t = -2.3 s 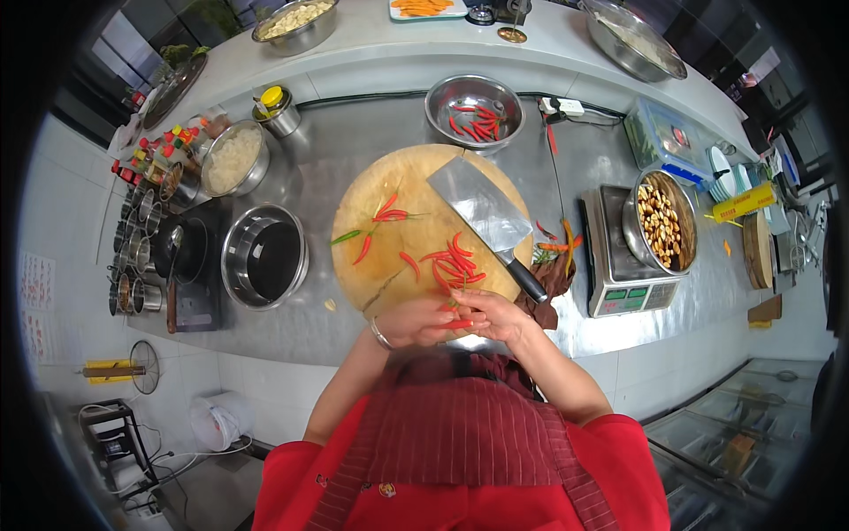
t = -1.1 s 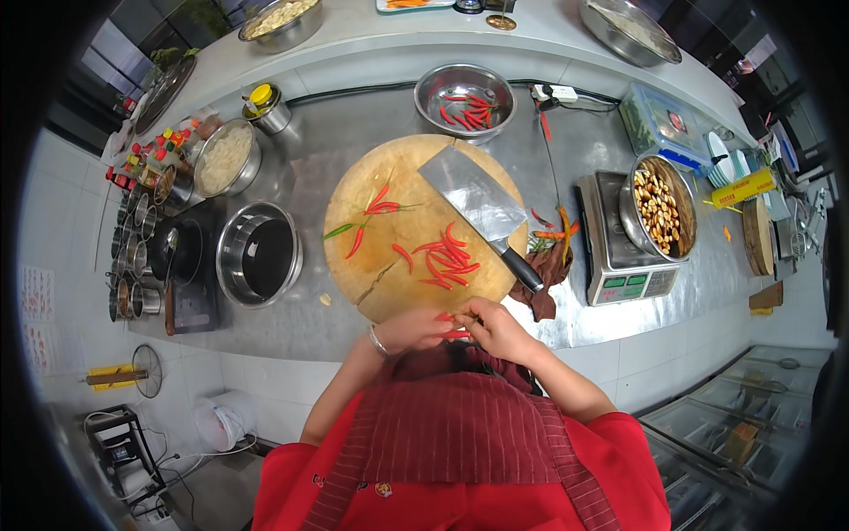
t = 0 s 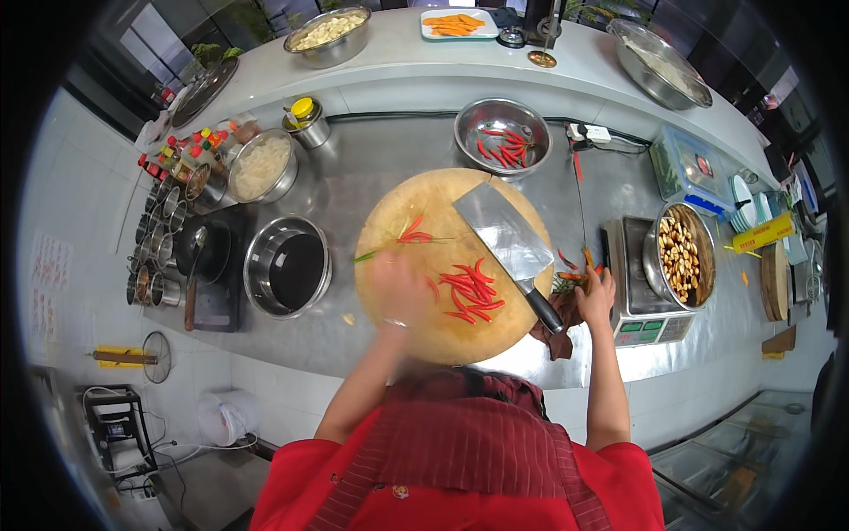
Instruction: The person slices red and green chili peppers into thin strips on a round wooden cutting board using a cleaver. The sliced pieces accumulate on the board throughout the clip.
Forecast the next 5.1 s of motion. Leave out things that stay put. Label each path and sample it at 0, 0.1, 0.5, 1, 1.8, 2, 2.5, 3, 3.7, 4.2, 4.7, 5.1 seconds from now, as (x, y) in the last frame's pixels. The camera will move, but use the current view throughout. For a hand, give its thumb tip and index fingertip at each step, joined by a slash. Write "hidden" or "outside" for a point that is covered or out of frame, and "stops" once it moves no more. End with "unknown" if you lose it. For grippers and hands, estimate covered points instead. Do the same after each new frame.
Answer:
green chili pepper: (366, 255) (380, 252) (398, 267) (473, 324) (436, 239) (430, 226) stops
red chili pepper with stem: (387, 262) (388, 261) (396, 271) (459, 319) hidden hidden hidden hidden hidden hidden hidden hidden
small bunch of stemmed red chilies: (414, 232) (414, 232) (414, 232) (414, 232) (424, 231) (427, 231) (472, 276) (507, 301) (512, 304) (522, 321) hidden hidden
pile of red chilies: (471, 291) (471, 291) (471, 291) (471, 291) (471, 291) (471, 291) (471, 291) (471, 291) (471, 291) (471, 291) (471, 291) (480, 273)
left hand: (420, 275)/(409, 252) (381, 260)/(370, 244) (401, 276)/(399, 268) (464, 328)/(470, 329) (419, 245)/(412, 222) (418, 244)/(424, 228) (469, 284)/(477, 280) (492, 311)/(500, 309) (490, 312)/(499, 290) (500, 325)/(501, 312) (468, 356)/(468, 350) (484, 306)/(483, 298)
right hand: (581, 289)/(592, 270) (582, 284)/(590, 268) (477, 290)/(471, 284) (481, 306)/(472, 314) (580, 287)/(593, 272) (566, 284)/(573, 271) (493, 279)/(482, 272) (520, 295)/(514, 301) (524, 299)/(517, 294) (526, 314)/(523, 314) (570, 301)/(580, 282) (532, 294)/(537, 266)

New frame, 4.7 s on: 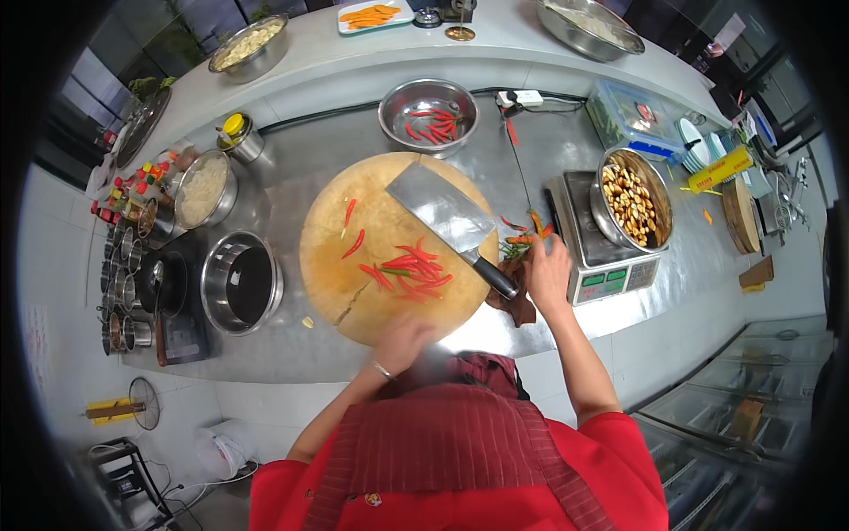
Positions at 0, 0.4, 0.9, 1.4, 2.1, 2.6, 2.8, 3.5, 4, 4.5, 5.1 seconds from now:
black-handled steel cleaver: (447, 215) (456, 213) (472, 286) (456, 301) (435, 319) (430, 317) (422, 310) (427, 294) (441, 313) (436, 312) (430, 308)
pile of red chilies: (419, 269) (422, 250) (406, 218) stops
left hand: (430, 336)/(429, 330) (437, 284)/(435, 276) (419, 298)/(424, 288) (412, 312)/(416, 296) (413, 321)/(415, 310) (414, 323)/(413, 318) (414, 325)/(412, 319) (413, 322)/(416, 312) stops
right hand: (523, 263)/(530, 242) (482, 262)/(482, 234) (531, 329)/(533, 323) (520, 341)/(521, 331) (514, 365)/(510, 351) (512, 371)/(515, 362) (498, 366)/(507, 357) (491, 344)/(501, 340) (514, 359)/(525, 355) (514, 361)/(522, 356) (485, 351)/(498, 348)

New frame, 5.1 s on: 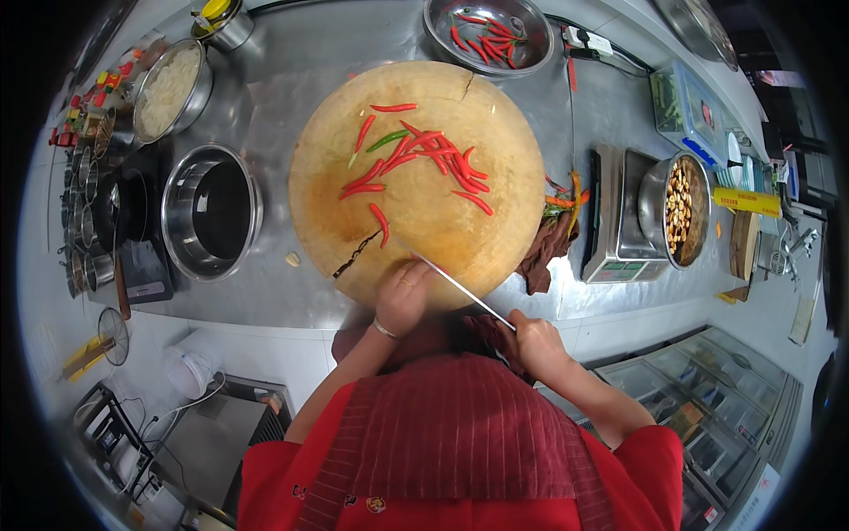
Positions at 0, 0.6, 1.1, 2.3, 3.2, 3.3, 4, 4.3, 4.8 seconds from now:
black-handled steel cleaver: (459, 287) (472, 296) (465, 284) (509, 263) (473, 276) (473, 274) (597, 161) (586, 121) (566, 105)
small red chili pepper: (423, 263) (429, 257) (425, 257) (433, 258) hidden hidden (274, 283) stops
left hand: (426, 279)/(430, 269) (422, 273)/(425, 267) (422, 274)/(427, 267) (421, 267)/(429, 255) (280, 262)/(274, 261) (281, 260)/(274, 259) (331, 269)/(326, 265) (353, 286)/(342, 265) (364, 303)/(346, 272)
right hand: (499, 328)/(512, 325) (520, 337)/(532, 334) (514, 334)/(528, 333) (531, 321)/(539, 323) (531, 319)/(541, 314) (533, 319)/(543, 312) (585, 206)/(588, 203) (584, 150)/(588, 155) (572, 98)/(569, 101)

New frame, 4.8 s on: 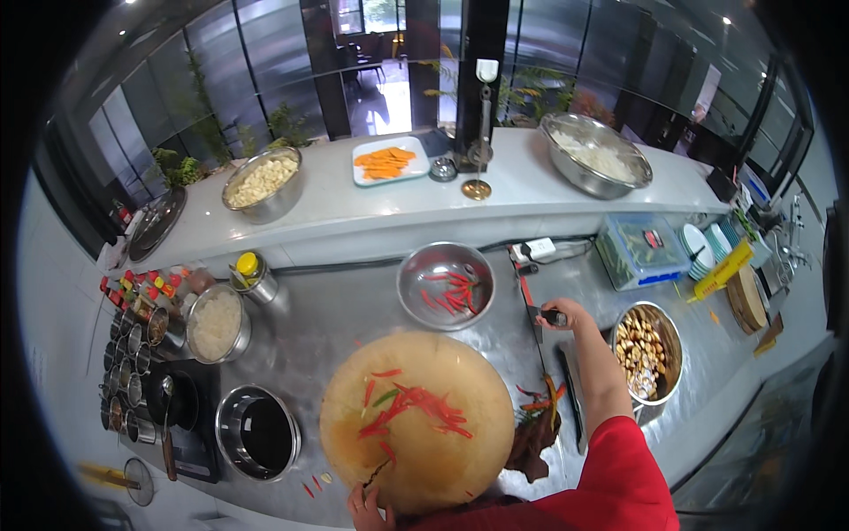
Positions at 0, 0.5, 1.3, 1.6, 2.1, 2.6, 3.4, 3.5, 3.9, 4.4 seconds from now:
broad cleaver with dark handle: hidden hidden (773, 302) (773, 302) (773, 302) (763, 299) (781, 322) (763, 334) (640, 461) (526, 476)
orange carrot slice: hidden hidden hidden hidden hidden hidden (781, 307) (758, 322) (603, 451) (506, 456)
left hand: (391, 504)/(374, 482) (404, 476)/(402, 458) (607, 463)/(615, 448) (639, 440)/(641, 427) (706, 391)/(702, 383) (694, 480)/(684, 485) (630, 530)/outside (630, 518)/(621, 519) outside (394, 470)/(380, 469)
right hand: (541, 308)/(540, 311) (526, 362)/(512, 362) (703, 456)/(697, 453) (730, 418)/(727, 415) (750, 369)/(749, 366) (757, 321)/(759, 319) (763, 356)/(758, 356) (752, 371)/(748, 371) (647, 451)/(650, 450) (567, 480)/(570, 474)

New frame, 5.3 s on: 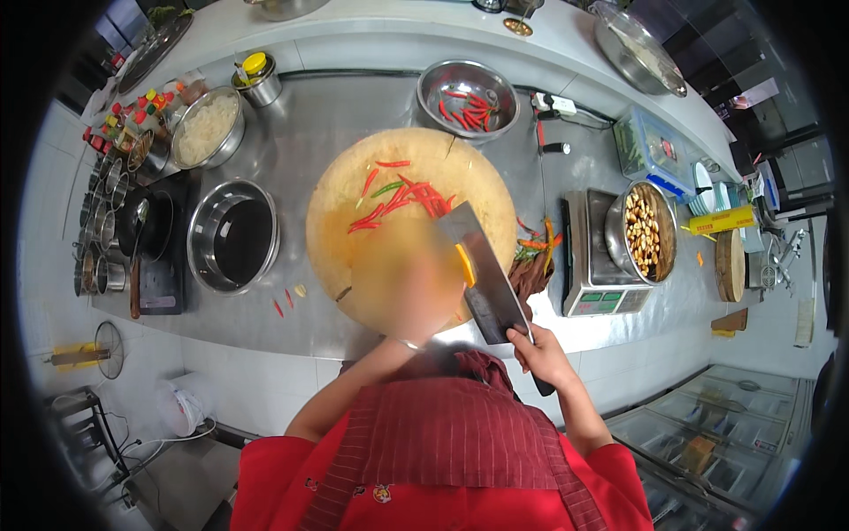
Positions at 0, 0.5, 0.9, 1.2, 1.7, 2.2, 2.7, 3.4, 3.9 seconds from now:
broad cleaver with dark handle: (484, 279) (503, 277) (520, 271) (518, 269) (518, 268) (520, 266) (474, 292) (470, 299) (454, 297)
orange carrot slice: (466, 264) (439, 260) (434, 250) (415, 194) hidden hidden hidden hidden hidden
curved red chili pepper: (416, 267) (416, 267) (416, 267) (416, 267) (416, 267) (416, 267) (424, 289) (421, 280) (417, 278)
left hand: (458, 286)/(441, 259) (429, 261)/(421, 246) (419, 246)/(411, 222) (396, 179)/(401, 180) (434, 75)/(434, 79) (393, 305)/(392, 291) (410, 302)/(417, 290) (409, 302)/(414, 285) (404, 306)/(408, 296)
right hand: (509, 333)/(510, 342) (514, 335)/(516, 332) (530, 324)/(532, 332) (517, 327)/(522, 329) (517, 332)/(520, 343) (532, 326)/(532, 330) (520, 342)/(520, 331) (514, 348)/(513, 335) (515, 356)/(511, 340)

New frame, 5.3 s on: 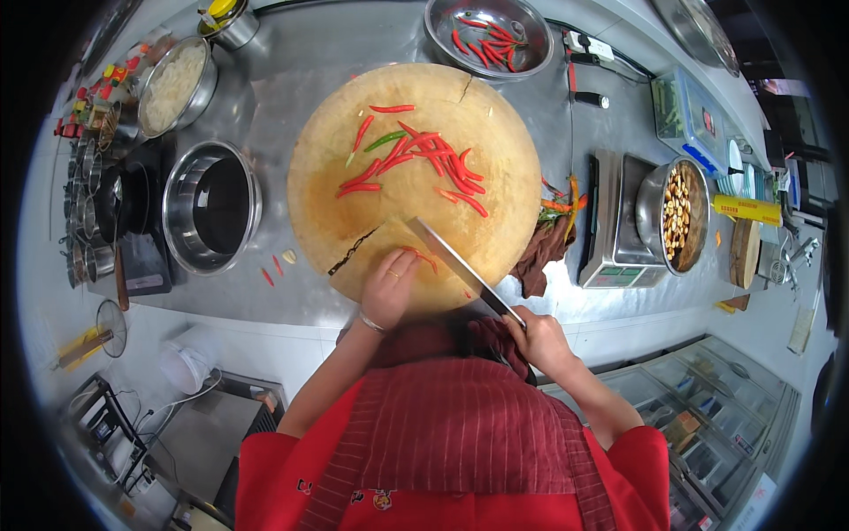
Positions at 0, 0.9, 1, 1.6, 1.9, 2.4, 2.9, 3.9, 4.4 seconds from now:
broad cleaver with dark handle: (459, 265) (452, 263) (460, 274) (476, 268) (475, 282) (465, 284) (467, 266) (469, 272) (456, 290)
curved red chili pepper: (423, 258) (429, 246) (429, 246) (435, 251) (435, 248) (432, 243) (442, 243) stops
slender red chili pepper: (361, 189) (361, 189) (361, 189) (361, 189) (361, 189) (361, 189) (361, 189) (421, 257) (425, 263)
left hand: (409, 272)/(416, 258) (406, 277)/(415, 265) (406, 277)/(414, 263) (410, 270)/(418, 251) (413, 270)/(423, 251) (412, 269)/(421, 252) (400, 251)/(405, 232) (416, 276)/(423, 260) (413, 282)/(418, 268)
right hand: (506, 323)/(509, 316) (499, 312)/(504, 305) (501, 314)/(506, 307) (517, 330)/(522, 320) (523, 331)/(525, 319) (523, 338)/(527, 327) (507, 325)/(512, 318) (518, 322)/(525, 318) (523, 341)/(528, 333)

